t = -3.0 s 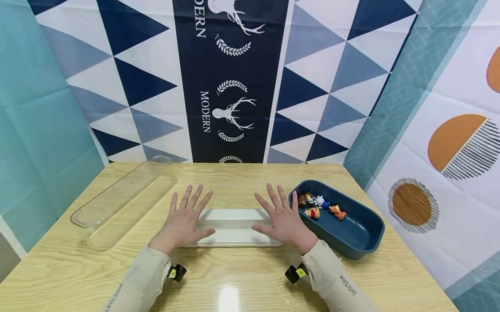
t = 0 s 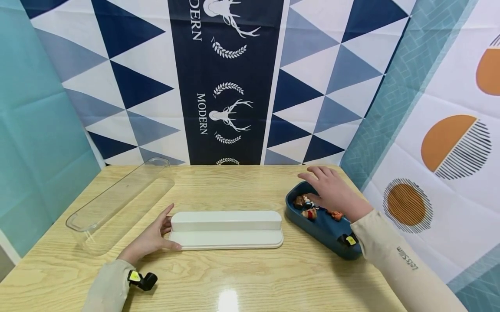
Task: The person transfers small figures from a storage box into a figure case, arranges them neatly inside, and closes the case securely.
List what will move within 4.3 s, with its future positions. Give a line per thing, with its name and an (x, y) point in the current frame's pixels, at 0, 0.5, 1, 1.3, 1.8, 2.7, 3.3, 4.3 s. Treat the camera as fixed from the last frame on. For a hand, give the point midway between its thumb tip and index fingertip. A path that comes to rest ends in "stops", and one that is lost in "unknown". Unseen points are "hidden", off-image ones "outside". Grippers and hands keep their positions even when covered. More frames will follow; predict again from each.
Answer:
small yellow-orange and red figure: (309, 213) (309, 213) (309, 213) (309, 213) (309, 213) (306, 210) (309, 189) (304, 177)
right hand: (311, 186) (318, 189) (319, 196) (316, 203) (313, 213) (312, 212) (315, 193) (310, 182)

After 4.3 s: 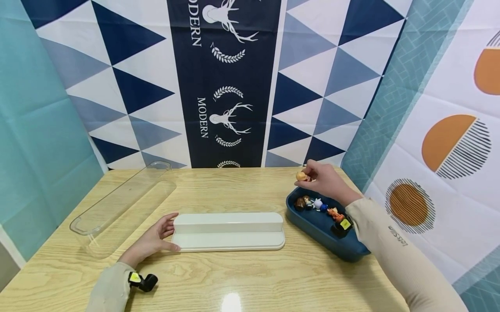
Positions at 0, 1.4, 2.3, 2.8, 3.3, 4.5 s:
small yellow-orange and red figure: (302, 177) (270, 196) (246, 211) (237, 215) (230, 222) (214, 224)
right hand: (309, 182) (274, 201) (248, 211) (236, 210) (229, 216) (217, 221)

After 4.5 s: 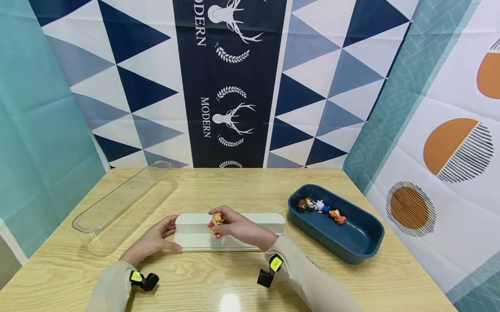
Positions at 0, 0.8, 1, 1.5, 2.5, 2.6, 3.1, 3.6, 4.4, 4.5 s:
small yellow-orange and red figure: (216, 224) (201, 229) (198, 232) stops
right hand: (219, 221) (206, 228) (202, 232) (198, 235) (202, 234) (203, 234) (208, 223) (216, 223) (241, 224) (244, 223)

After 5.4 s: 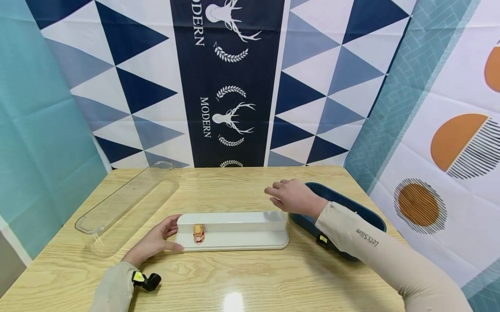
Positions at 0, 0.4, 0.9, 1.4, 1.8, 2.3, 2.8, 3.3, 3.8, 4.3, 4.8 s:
small brown figure: (303, 202) (303, 202) (303, 202) (303, 202) (303, 202) (304, 205) (306, 201) (302, 179) (292, 172) (280, 179) (266, 189)
right hand: (278, 197) (292, 191) (309, 190) (313, 199) (313, 205) (309, 206) (311, 201) (307, 181) (304, 172) (295, 179) (278, 186)

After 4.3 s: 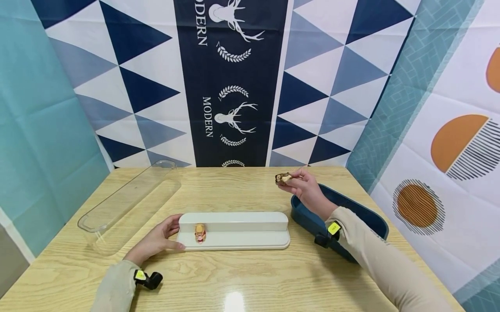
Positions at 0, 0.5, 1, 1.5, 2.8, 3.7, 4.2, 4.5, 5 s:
small brown figure: (283, 179) (269, 188) (260, 195) (250, 206) (232, 220) (223, 228) (220, 232) (218, 236) (217, 235)
right hand: (297, 179) (280, 186) (274, 199) (264, 211) (238, 220) (229, 228) (225, 234) (225, 239) (224, 238)

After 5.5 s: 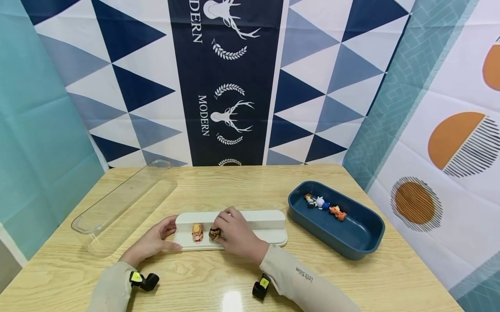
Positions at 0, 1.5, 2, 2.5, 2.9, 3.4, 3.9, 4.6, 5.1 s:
right hand: (221, 234) (222, 232) (234, 225) (254, 219) (271, 210) (289, 193) (309, 181) (316, 192) (315, 198)

